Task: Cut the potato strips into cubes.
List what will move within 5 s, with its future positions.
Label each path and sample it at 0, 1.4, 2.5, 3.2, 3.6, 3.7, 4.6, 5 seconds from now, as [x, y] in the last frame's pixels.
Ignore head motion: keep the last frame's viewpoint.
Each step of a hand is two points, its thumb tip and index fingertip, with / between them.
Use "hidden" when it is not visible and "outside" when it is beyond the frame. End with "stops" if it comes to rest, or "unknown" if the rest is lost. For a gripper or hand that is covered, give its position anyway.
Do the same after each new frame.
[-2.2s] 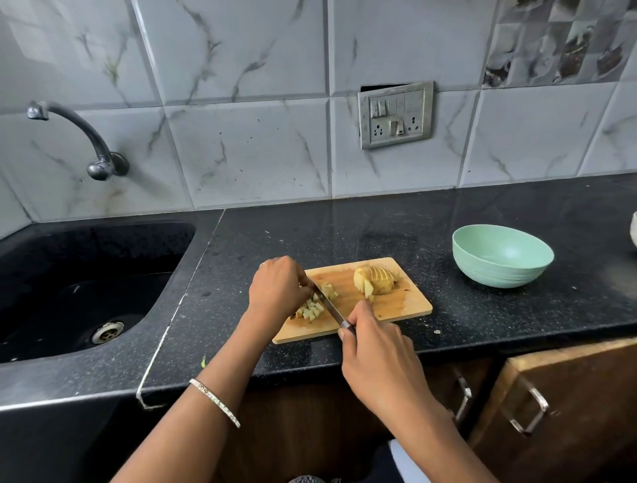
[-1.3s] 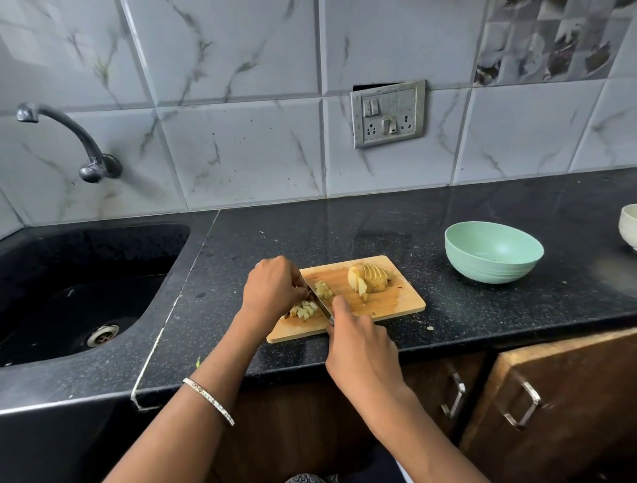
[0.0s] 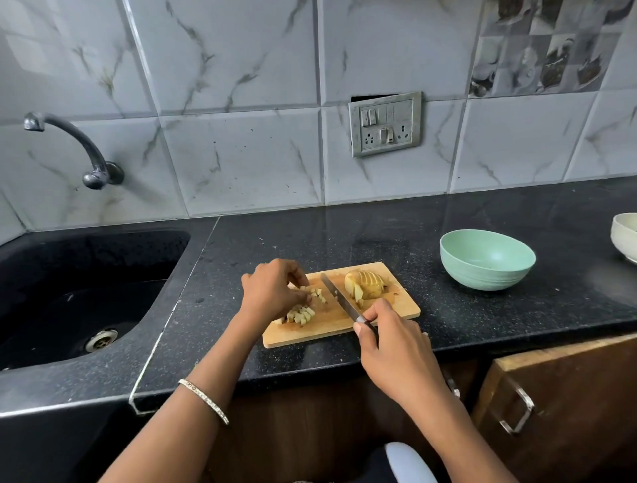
small kitchen knife: [350, 310] [357, 309] [343, 316] [338, 317] [367, 309] stops
left hand: [311, 293]/[305, 285] [317, 286]/[314, 281] [317, 285]/[317, 287] [308, 285]/[305, 292] [332, 291]/[329, 288] [336, 293]/[328, 289] [326, 281]/[335, 280] [337, 285]/[338, 283]
right hand: [358, 318]/[364, 321] [365, 317]/[371, 318] [349, 325]/[355, 327] [344, 328]/[348, 321] [376, 317]/[381, 320] stops

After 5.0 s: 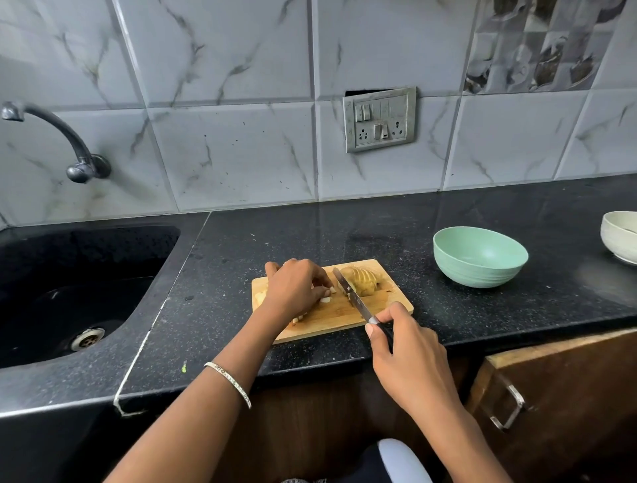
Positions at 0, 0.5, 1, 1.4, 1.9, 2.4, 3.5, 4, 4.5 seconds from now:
small kitchen knife: [362, 308] [357, 314] [356, 313] [352, 312] [348, 311] [343, 322] [334, 315] [343, 318] [340, 320]
pile of diced potato: [297, 316] [297, 316] [297, 316] [297, 316] [297, 316] [297, 316] [296, 306] [305, 304] [298, 308]
left hand: [329, 283]/[331, 280] [333, 279]/[326, 280] [324, 282]/[322, 286] [329, 281]/[325, 282] [319, 280]/[316, 285] [320, 287]/[314, 293] [301, 294]/[293, 290] [314, 295]/[316, 286] [309, 298]/[306, 290]
right hand: [372, 318]/[377, 321] [365, 322]/[371, 326] [367, 323]/[373, 328] [360, 322]/[366, 325] [354, 322]/[359, 322] [351, 330]/[357, 330] [342, 324]/[349, 323] [350, 329]/[357, 328] [349, 331]/[356, 331]

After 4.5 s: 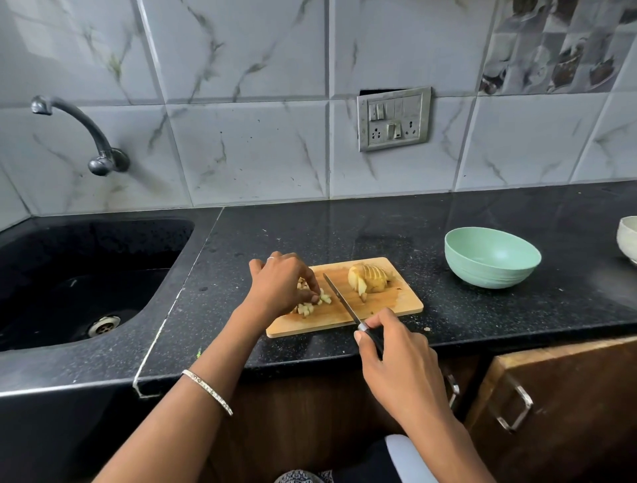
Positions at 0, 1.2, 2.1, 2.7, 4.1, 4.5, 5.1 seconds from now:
small kitchen knife: [352, 314] [345, 319] [354, 329] [357, 332] [325, 303] [329, 304] [344, 306]
pile of diced potato: [310, 302] [312, 301] [311, 303] [310, 303] [294, 296] stops
left hand: [320, 293]/[318, 285] [326, 295]/[322, 291] [326, 293]/[320, 292] [321, 292]/[315, 288] [293, 276]/[295, 265] [299, 278]/[305, 273] [300, 279]/[292, 272]
right hand: [360, 325]/[367, 325] [354, 332]/[361, 335] [362, 341]/[371, 347] [366, 345]/[374, 347] [328, 310]/[335, 308] [335, 314]/[342, 313] [352, 318]/[360, 318]

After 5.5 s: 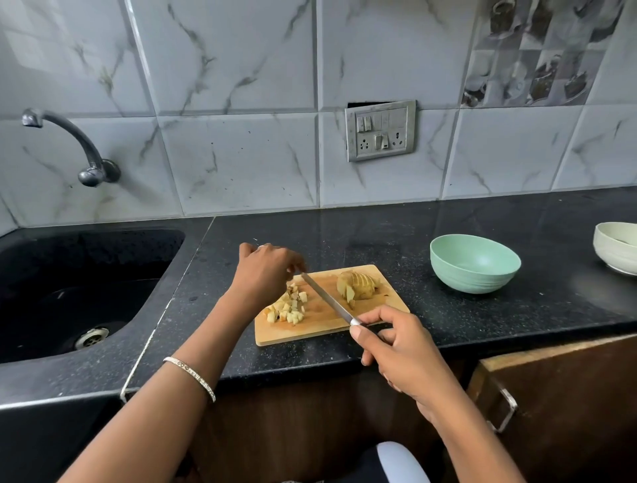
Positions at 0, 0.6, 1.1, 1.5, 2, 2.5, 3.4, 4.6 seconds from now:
small kitchen knife: [340, 310] [395, 301] [386, 305] [371, 313] [362, 323] [347, 323] [340, 317] [333, 316]
potato strip: [349, 294] [351, 292] [343, 298] [337, 304] [332, 302] [332, 302] [327, 301] [325, 303]
left hand: [287, 268]/[304, 263] [364, 299]/[355, 279] [345, 296]/[330, 289] [339, 300]/[337, 283] [328, 298]/[321, 291] [324, 297]/[319, 288] [325, 296]/[321, 291] [315, 298]/[312, 288]
right hand: [354, 323]/[356, 323] [404, 317]/[405, 314] [394, 322]/[397, 322] [379, 332]/[386, 332] [367, 339]/[376, 336] [357, 339]/[357, 333] [346, 323]/[348, 323] [341, 323]/[343, 326]

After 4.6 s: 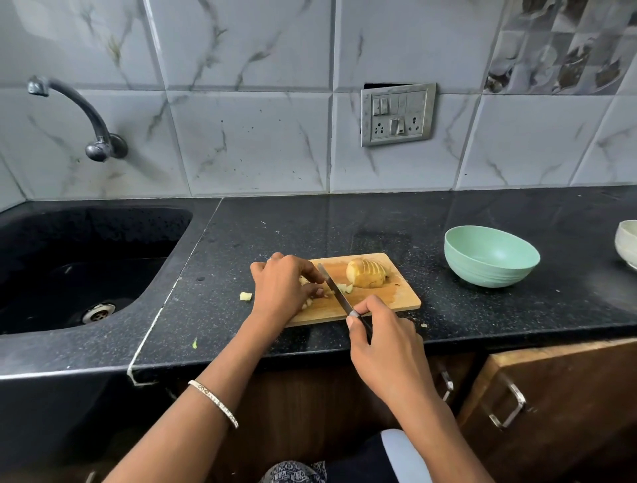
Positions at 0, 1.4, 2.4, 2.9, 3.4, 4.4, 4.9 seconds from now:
small kitchen knife: [344, 303] [373, 305] [343, 307] [346, 311] [398, 286] [393, 289] [390, 288]
potato strip: [336, 289] [344, 288] [320, 290] hidden hidden hidden hidden
left hand: [325, 283]/[322, 273] [352, 283]/[343, 271] [311, 269]/[311, 271] [322, 249]/[322, 247] [352, 262]/[347, 252] [361, 271]/[352, 259] [361, 272]/[352, 260]
right hand: [352, 310]/[355, 314] [381, 316]/[384, 318] [351, 316]/[353, 318] [352, 316]/[355, 315] [403, 299]/[402, 293] [399, 307]/[400, 304] [396, 308]/[398, 304]

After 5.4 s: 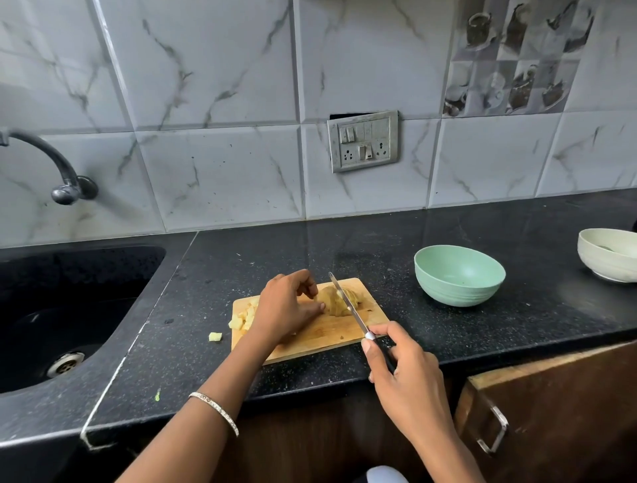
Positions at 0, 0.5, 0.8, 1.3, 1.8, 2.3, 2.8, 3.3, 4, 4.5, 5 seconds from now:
small kitchen knife: [359, 321] [338, 325] [335, 328] [332, 328] [336, 320] [319, 331] [323, 317] [314, 327] [313, 328] [338, 324] [308, 331]
potato strip: [318, 301] [310, 309] [313, 309] [315, 308] [314, 310] [311, 313] [305, 311] [307, 311] [304, 311] [310, 310] hidden
left hand: [326, 305]/[315, 295] [305, 307]/[301, 294] [312, 307]/[308, 299] [316, 304]/[309, 299] [312, 309]/[304, 303] [305, 305]/[301, 305] [298, 304]/[295, 297] [295, 303]/[293, 301] [292, 301]/[287, 301] [296, 293]/[297, 290] [274, 280]/[292, 279]
right hand: [366, 340]/[368, 335] [346, 343]/[350, 338] [343, 342]/[347, 338] [339, 340]/[335, 316] [345, 332]/[338, 314] [329, 344]/[326, 321] [332, 326]/[326, 308] [321, 336]/[317, 329] [323, 341]/[324, 345] [354, 335]/[343, 331] [318, 340]/[311, 320]

